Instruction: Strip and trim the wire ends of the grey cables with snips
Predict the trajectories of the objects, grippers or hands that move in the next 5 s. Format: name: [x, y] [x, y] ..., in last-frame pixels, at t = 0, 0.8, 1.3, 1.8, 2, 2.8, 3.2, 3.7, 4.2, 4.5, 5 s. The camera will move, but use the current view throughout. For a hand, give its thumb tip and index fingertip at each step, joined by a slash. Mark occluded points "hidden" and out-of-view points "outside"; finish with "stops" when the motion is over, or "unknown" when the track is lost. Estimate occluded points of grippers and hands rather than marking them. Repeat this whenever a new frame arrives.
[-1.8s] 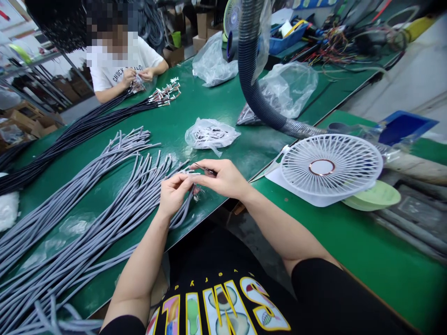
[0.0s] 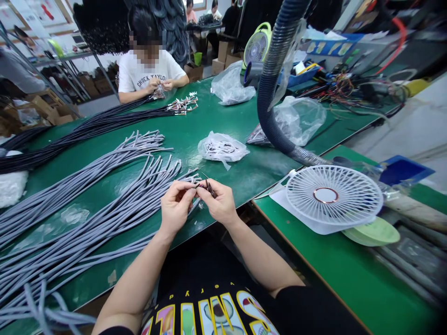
black-handled snips: [210, 189] [209, 184] [208, 185] [209, 193] [208, 188] [219, 204] [219, 210] [218, 210] [219, 209] [222, 212] [218, 207]
grey cable: [195, 186] [194, 191] [193, 199] [195, 202] [194, 202] [206, 206] [206, 210] [206, 209] [207, 209] [210, 212] [203, 208]
left hand: [195, 188]/[195, 187] [199, 195]/[193, 194] [191, 198]/[194, 200] [199, 206]/[194, 203] [199, 207]/[191, 203] [208, 213]/[210, 206] [210, 215]/[213, 205] [213, 214]/[216, 204] [210, 214]/[215, 203] [212, 211]/[213, 217] [205, 199]/[210, 201]
right hand: [197, 187]/[195, 192] [196, 189]/[198, 191] [197, 191]/[197, 192] [196, 195]/[200, 201] [196, 193]/[199, 196] [218, 202]/[214, 201] [216, 214]/[213, 209] [213, 213]/[212, 210] [214, 214]/[214, 209] [216, 215]/[215, 211] [212, 210]/[212, 203]

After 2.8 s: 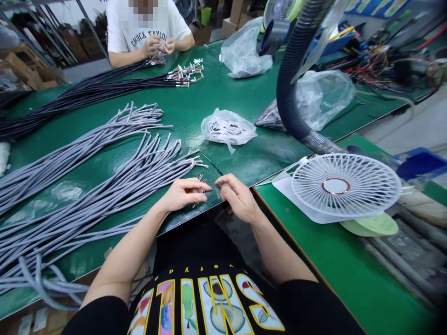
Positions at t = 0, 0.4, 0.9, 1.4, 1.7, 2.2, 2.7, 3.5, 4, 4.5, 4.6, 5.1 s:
black-handled snips: [221, 189] [220, 196] [219, 195] [221, 194] [223, 198] [219, 192] [212, 183] [231, 167] [239, 180] [238, 182] [229, 183] [227, 158]
grey cable: [205, 191] [206, 194] [206, 194] [206, 193] [210, 196] [203, 192] [200, 193] [202, 190] [209, 186] [212, 186] [210, 182] [203, 183]
left hand: [209, 199]/[211, 191] [211, 200]/[214, 190] [213, 200]/[218, 189] [210, 199]/[215, 188] [212, 196]/[212, 202] [206, 184]/[210, 185] [214, 175]/[210, 180] [220, 122]/[218, 114] [209, 191]/[205, 187] [209, 188]/[206, 190] [207, 188]/[203, 190] [202, 190]/[200, 183]
right hand: [220, 187]/[215, 186] [216, 200]/[213, 193] [213, 199]/[213, 195] [214, 199]/[215, 194] [216, 201]/[215, 196] [212, 194]/[212, 188] [207, 187]/[212, 186] [221, 169]/[223, 164] [229, 180]/[225, 186] [219, 181]/[216, 180] [211, 185]/[211, 176] [214, 155]/[215, 162]

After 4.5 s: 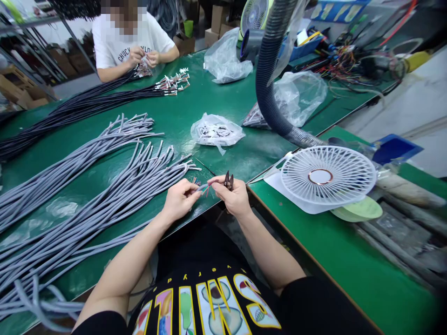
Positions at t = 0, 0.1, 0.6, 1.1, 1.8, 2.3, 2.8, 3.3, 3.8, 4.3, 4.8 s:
black-handled snips: [229, 182] [221, 184] [217, 160] [216, 167] [215, 161] [223, 163] stops
grey cable: [203, 188] [201, 185] [196, 186] [164, 208] stops
grey cable: hidden hidden hidden hidden [147, 205] [163, 193] [168, 189] [168, 188] [170, 189] [166, 187] [165, 188]
thin black blade tool: [206, 167] [206, 167] [206, 167] [206, 167] [213, 175] [219, 180] [184, 190] [181, 189] [180, 189] [163, 215] [176, 188]
left hand: [202, 191]/[200, 193] [201, 190]/[197, 193] [196, 193]/[194, 187] [141, 205]/[139, 203] [142, 208]/[142, 211] [163, 199]/[163, 206] [168, 190]/[175, 194] [168, 190]/[175, 194] [170, 192]/[176, 196] [167, 187]/[173, 191] [165, 187]/[171, 192]
right hand: [210, 183]/[208, 182] [204, 187]/[203, 179] [205, 158]/[207, 165] [211, 173]/[210, 170] [218, 167]/[211, 164] [218, 178]/[213, 179] [191, 195]/[181, 190] [187, 194]/[178, 189] [183, 191]/[179, 194] [166, 218]/[162, 222] [181, 193]/[174, 190]

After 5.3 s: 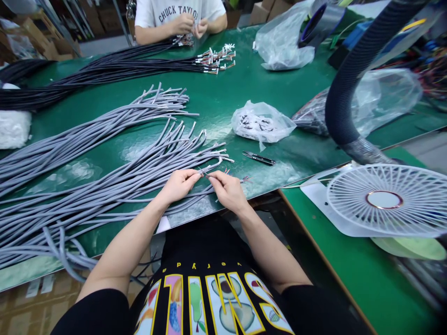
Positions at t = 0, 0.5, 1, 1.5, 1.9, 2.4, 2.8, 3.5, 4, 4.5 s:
left hand: [201, 175]/[200, 184] [199, 173]/[199, 182] [195, 168]/[196, 178] [197, 168]/[196, 179] [196, 167]/[199, 173] [197, 170]/[195, 181] [195, 171]/[197, 176] [199, 174]/[200, 174] [201, 175]/[198, 175] [201, 177]/[197, 176]
right hand: [210, 178]/[203, 179] [205, 176]/[203, 182] [206, 181]/[198, 181] [208, 176]/[199, 171] [208, 176]/[199, 171] [206, 174]/[198, 174] [197, 206]/[193, 215] [220, 181]/[213, 177] [220, 181]/[212, 179] [210, 178]/[208, 185]

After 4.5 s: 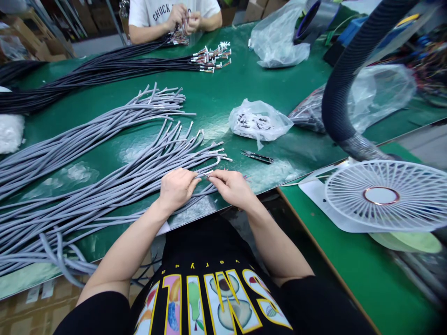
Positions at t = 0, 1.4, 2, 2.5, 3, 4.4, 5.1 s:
grey cable: [199, 175] [189, 166] [199, 171] [202, 174] [203, 175] stops
thin black blade tool: [209, 175] [199, 170] [216, 169] [219, 173] [218, 176] [215, 177] [214, 177]
left hand: [200, 178]/[196, 177] [192, 163]/[192, 174] [198, 174]/[201, 175] [201, 178]/[204, 175] [202, 179]/[206, 176] [201, 182]/[205, 180] [202, 181]/[198, 179]
right hand: [209, 178]/[207, 185] [203, 173]/[195, 174] [226, 174]/[215, 171] [227, 178]/[218, 175] [225, 178]/[216, 177] [219, 178]/[212, 181] [215, 177]/[214, 181]

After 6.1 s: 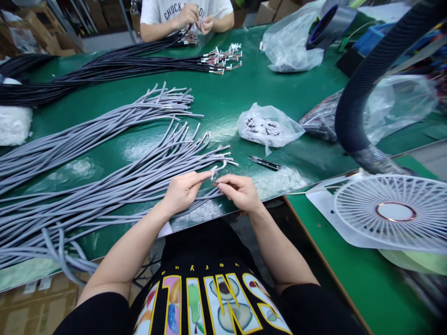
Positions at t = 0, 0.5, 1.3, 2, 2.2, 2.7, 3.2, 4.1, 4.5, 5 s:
grey cable: [210, 175] [201, 169] [204, 175] [213, 193] [199, 175] [196, 169] [191, 168] [197, 166] [202, 174] [206, 180]
thin black blade tool: [216, 182] [203, 198] [223, 170] [216, 173] [209, 167] [211, 164] [220, 161] [263, 153] [249, 152] [241, 165]
left hand: [203, 181]/[215, 175] [200, 174]/[206, 159] [202, 176]/[199, 153] [210, 193]/[209, 162] [198, 176]/[195, 152] [196, 171]/[191, 146] [191, 168]/[194, 150] [195, 170]/[203, 160] [201, 178]/[209, 173] [208, 180]/[212, 180]
right hand: [217, 184]/[214, 187] [205, 207]/[197, 202] [217, 178]/[215, 167] [214, 189]/[208, 188] [203, 181]/[204, 182] [193, 170]/[189, 161] [206, 163]/[198, 162] [240, 159]/[227, 145] [244, 159]/[241, 147] [265, 163]/[263, 157]

